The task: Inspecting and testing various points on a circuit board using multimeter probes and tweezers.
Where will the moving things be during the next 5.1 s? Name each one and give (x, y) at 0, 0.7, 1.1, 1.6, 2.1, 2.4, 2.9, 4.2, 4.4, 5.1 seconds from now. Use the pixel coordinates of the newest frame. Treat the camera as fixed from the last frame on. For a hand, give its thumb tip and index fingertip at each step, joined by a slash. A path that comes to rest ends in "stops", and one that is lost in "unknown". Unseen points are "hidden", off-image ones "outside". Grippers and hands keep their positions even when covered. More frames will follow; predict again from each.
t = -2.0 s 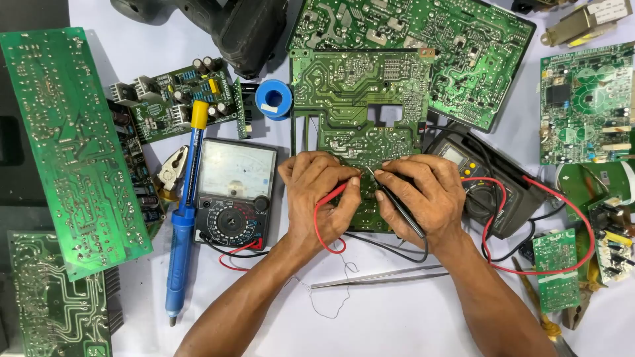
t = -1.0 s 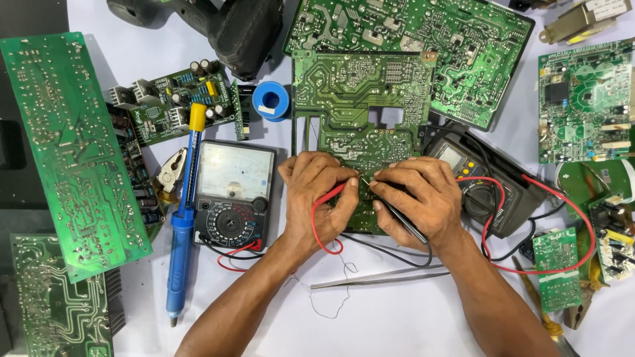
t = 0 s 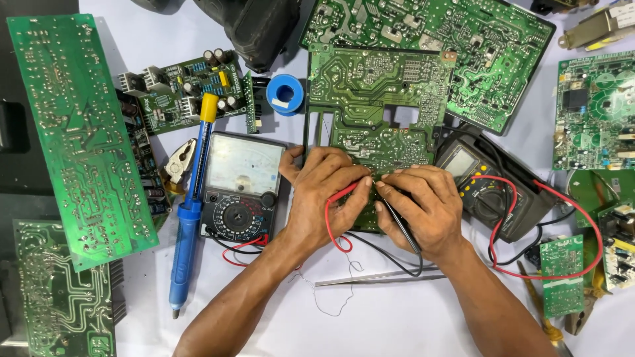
red multimeter probe: (343, 192) (329, 187) (332, 185) (332, 188) (336, 189) stops
black multimeter probe: (399, 220) (409, 212) (418, 210) (413, 213) (407, 218) (405, 216) (407, 216) (408, 214) (409, 219) (408, 222)
right hand: (377, 200)/(378, 190) (389, 190)/(387, 180) (399, 184)/(395, 176) (389, 190)/(388, 185) (384, 197)/(385, 192) (384, 196)/(384, 189) (384, 193)/(384, 189) (384, 191)/(384, 188) (384, 195)/(385, 190) (383, 200)/(384, 195)

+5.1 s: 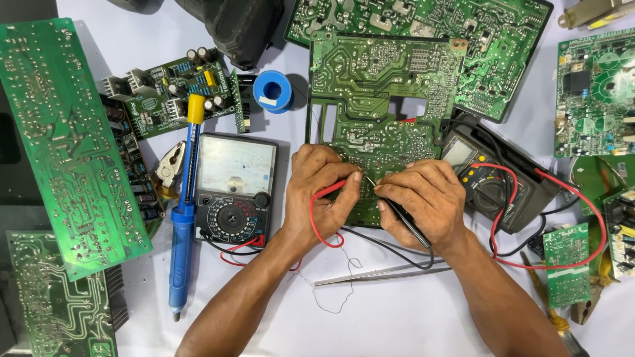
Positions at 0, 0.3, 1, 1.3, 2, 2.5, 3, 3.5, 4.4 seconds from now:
red multimeter probe: (331, 188) (331, 187) (328, 189) (329, 188) (331, 188) (329, 187) (329, 188) (333, 196) (324, 206)
left hand: (358, 173)/(359, 174) (357, 173)/(358, 174) (355, 173)/(356, 178) (356, 173)/(355, 180) (356, 173)/(355, 180) (355, 175)/(353, 181) (356, 175)/(353, 183) (358, 185)/(358, 181) (353, 194)/(355, 185)

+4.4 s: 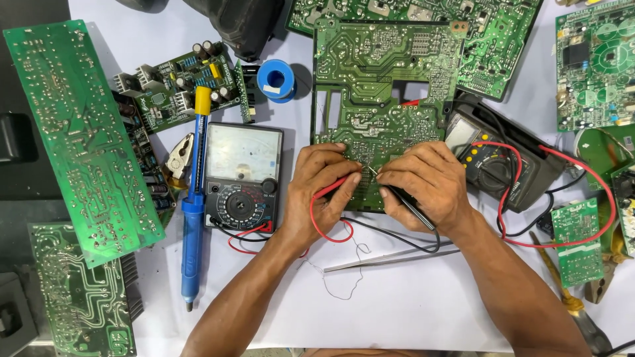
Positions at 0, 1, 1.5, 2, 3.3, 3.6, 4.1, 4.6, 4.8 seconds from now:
right hand: (381, 182)/(381, 181) (380, 181)/(377, 181) (377, 181)/(376, 181) (379, 179)/(378, 178) (378, 177)/(374, 174) (374, 177)/(372, 172) (374, 180)/(370, 173) (381, 184)/(378, 179) (382, 185)/(381, 181)

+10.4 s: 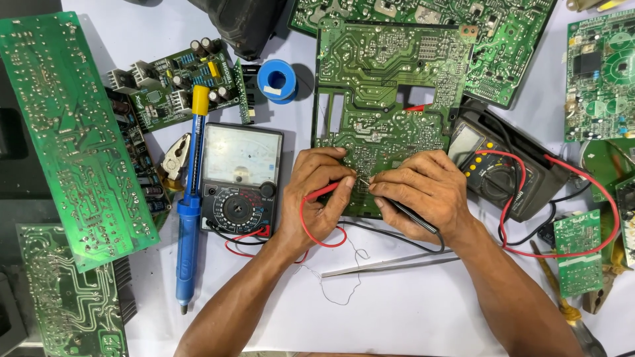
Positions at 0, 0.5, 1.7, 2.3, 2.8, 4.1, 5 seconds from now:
left hand: (350, 177)/(353, 176) (348, 178)/(351, 179) (350, 178)/(351, 179) (348, 179)/(351, 182) (350, 179)/(352, 181) (355, 183)/(358, 179) (357, 185)/(361, 163)

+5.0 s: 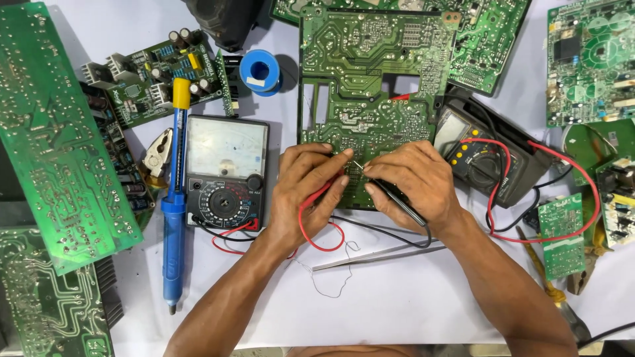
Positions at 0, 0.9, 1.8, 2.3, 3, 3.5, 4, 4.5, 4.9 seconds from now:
red multimeter probe: (319, 192) (289, 192) (289, 189) (290, 187) (292, 187) (292, 191) (291, 184) (294, 185) (291, 194)
black multimeter probe: (399, 200) (313, 185) (301, 179) (305, 179) (305, 182) (303, 175) (298, 173) (302, 177) (278, 200)
long metal tweezers: (381, 257) (381, 257) (468, 183) (428, 225) (432, 226) (438, 230) (438, 226) stops
left hand: (345, 176)/(349, 153) (307, 172)/(327, 160) (312, 165)/(321, 155) (313, 162)/(322, 156) (316, 162)/(325, 154) (315, 163)/(326, 160) (310, 163)/(323, 160) (315, 167)/(324, 162) (314, 170)/(325, 166)
right hand: (367, 180)/(365, 171) (413, 266)/(417, 240) (403, 199)/(400, 181) (371, 186)/(374, 181) (371, 182)/(370, 182) (373, 185)/(373, 185) (373, 183)/(373, 184) stops

